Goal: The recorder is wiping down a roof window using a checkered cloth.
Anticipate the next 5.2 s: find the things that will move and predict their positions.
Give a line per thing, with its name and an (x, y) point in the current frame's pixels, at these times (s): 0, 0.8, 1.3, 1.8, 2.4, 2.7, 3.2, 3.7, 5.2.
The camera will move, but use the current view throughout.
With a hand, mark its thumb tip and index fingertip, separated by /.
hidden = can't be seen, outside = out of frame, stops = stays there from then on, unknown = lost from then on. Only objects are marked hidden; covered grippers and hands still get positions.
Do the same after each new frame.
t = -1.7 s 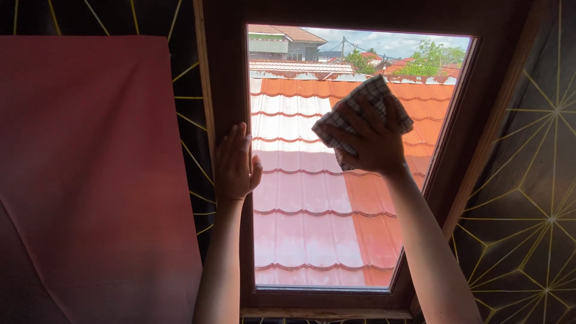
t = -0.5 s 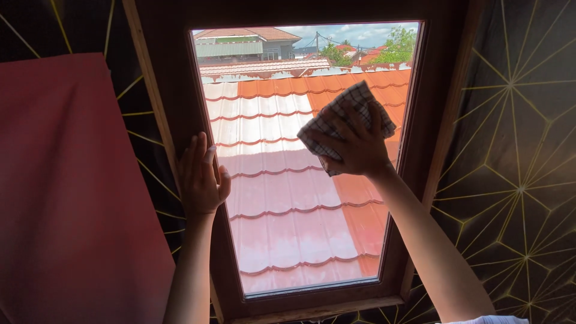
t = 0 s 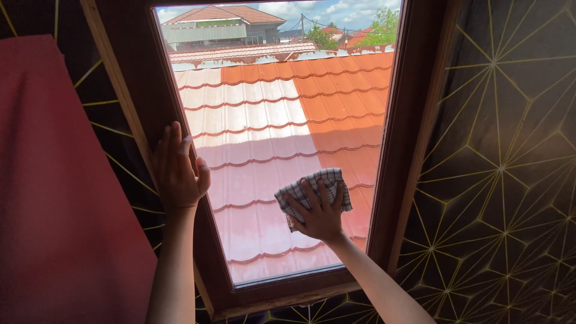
checkered cloth: (312, 199) (347, 87) (283, 228) (325, 96) (339, 193) (339, 160) (330, 117) (314, 146) (318, 64)
left hand: (197, 158)/(188, 138) (197, 160)/(189, 139) (189, 160)/(186, 141) (197, 161)/(189, 142) (200, 160)/(192, 146) (205, 163)/(194, 148) (200, 164)/(195, 150) (202, 164)/(196, 147) (204, 168)/(191, 148)
right hand: (288, 216)/(286, 194) (311, 105)/(315, 71) (273, 252)/(251, 246) (298, 127)/(286, 105) (319, 215)/(312, 196) (322, 188)/(307, 176) (291, 130)/(300, 101) (305, 177)/(284, 164) (272, 59)/(294, 24)

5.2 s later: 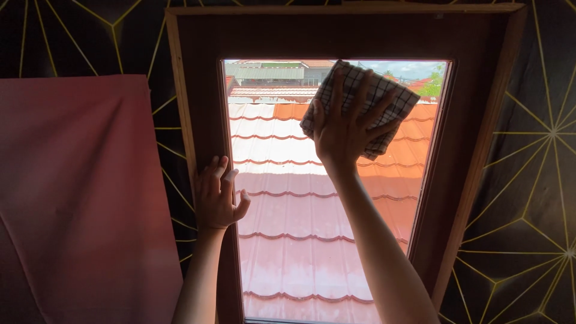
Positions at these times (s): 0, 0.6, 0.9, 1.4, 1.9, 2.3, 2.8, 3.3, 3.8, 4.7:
checkered cloth: (358, 108) (283, 115) (301, 114) (275, 101) (373, 103) (381, 143) (391, 129) (298, 153) (344, 130) (380, 110)
left hand: (241, 188)/(234, 170) (237, 187)/(231, 171) (237, 188)/(232, 172) (235, 186)/(230, 171) (232, 184)/(227, 169) stops
right hand: (315, 101)/(339, 73) (243, 119)/(254, 87) (266, 110)/(288, 83) (237, 112)/(244, 82) (325, 114)/(337, 80) (345, 148)/(357, 121) (349, 135)/(364, 104) (271, 175)/(259, 151) (298, 144)/(306, 112) (336, 132)/(340, 102)

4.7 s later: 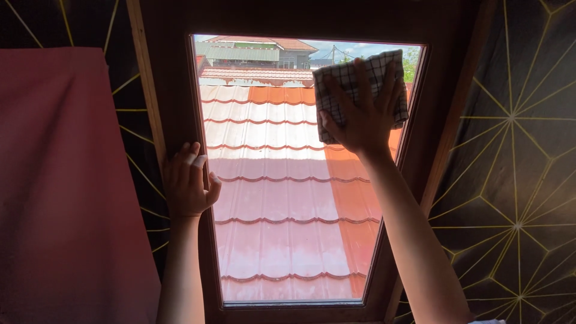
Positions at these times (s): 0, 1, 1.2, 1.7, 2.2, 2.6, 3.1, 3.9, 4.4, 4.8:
checkered cloth: (361, 95) (346, 129) (358, 118) (348, 106) (316, 93) (250, 94) (322, 95) (284, 103) (291, 109) (360, 108)
left hand: (210, 170)/(203, 156) (208, 172)/(202, 157) (210, 173)/(202, 158) (211, 174)/(204, 161) (213, 175)/(206, 162) (214, 178)/(207, 165) stops
right hand: (318, 118)/(321, 87) (313, 148)/(314, 119) (318, 124)/(332, 93) (305, 136)/(308, 99) (273, 95)/(294, 59) (206, 92)/(220, 56) (279, 103)/(293, 66) (243, 103)/(256, 71) (253, 135)/(251, 101) (321, 110)/(339, 78)

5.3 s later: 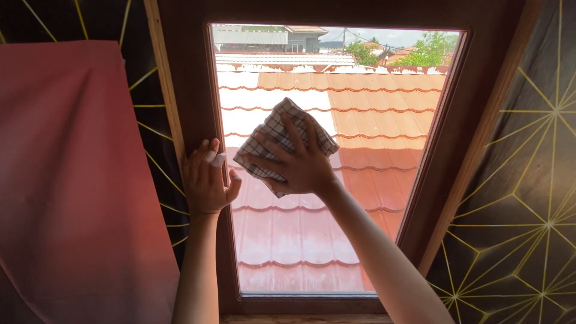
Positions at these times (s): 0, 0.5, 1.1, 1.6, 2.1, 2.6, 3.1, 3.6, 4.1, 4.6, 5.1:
checkered cloth: (285, 148) (376, 145) (360, 202) (374, 137) (348, 202) (338, 125) (310, 211) (314, 128) (301, 186) (276, 201) (278, 131)
right hand: (262, 176)/(245, 158) (338, 161)/(344, 135) (349, 222)/(330, 218) (336, 156)/(340, 129) (339, 225)/(321, 216) (301, 141)/(305, 112) (302, 234)/(282, 224) (279, 147)/(282, 117) (288, 212)/(271, 198) (263, 228)/(243, 212) (271, 156)/(248, 144)

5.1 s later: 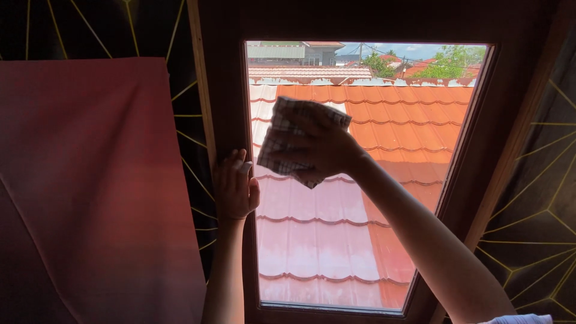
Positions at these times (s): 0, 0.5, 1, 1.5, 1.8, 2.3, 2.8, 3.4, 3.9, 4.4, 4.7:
checkered cloth: (302, 140) (324, 210) (401, 115) (376, 163) (383, 131) (384, 147) (305, 166) (376, 97) (333, 88) (372, 100) (291, 94)
right hand: (295, 165)/(273, 153) (319, 223)/(297, 215) (363, 128)/(374, 97) (359, 190)/(345, 170) (344, 151)/(356, 119) (360, 175)/(351, 154) (282, 193)/(269, 173) (342, 102)/(371, 69) (291, 99)/(307, 62) (330, 91)/(362, 60) (252, 96)/(265, 62)

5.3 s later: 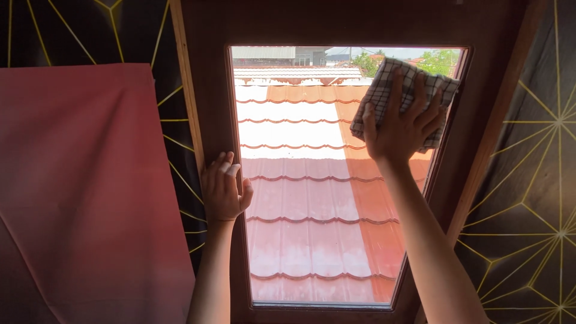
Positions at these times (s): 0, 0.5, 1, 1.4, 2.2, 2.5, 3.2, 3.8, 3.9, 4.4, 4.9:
checkered cloth: (404, 104) (293, 119) (384, 152) (370, 217) (342, 225) (349, 166) (308, 148) (308, 146) (308, 147) (313, 144) (315, 146)
left hand: (244, 177)/(236, 167) (243, 177)/(236, 166) (244, 175)/(236, 165) (246, 176)/(239, 166) (234, 170)/(235, 162) (236, 165)/(233, 159) (312, 151)/(314, 123) (332, 152)/(313, 122) (331, 152)/(313, 121) (338, 177)/(315, 119) (307, 190)/(316, 143)
right hand: (370, 107)/(396, 75) (264, 144)/(257, 114) (350, 166)/(356, 139) (362, 242)/(343, 229) (334, 245)/(317, 235) (320, 189)/(315, 169) (332, 164)/(334, 136) (336, 208)/(308, 195) (328, 217)/(297, 206) (346, 164)/(355, 150) (354, 137)/(359, 141)

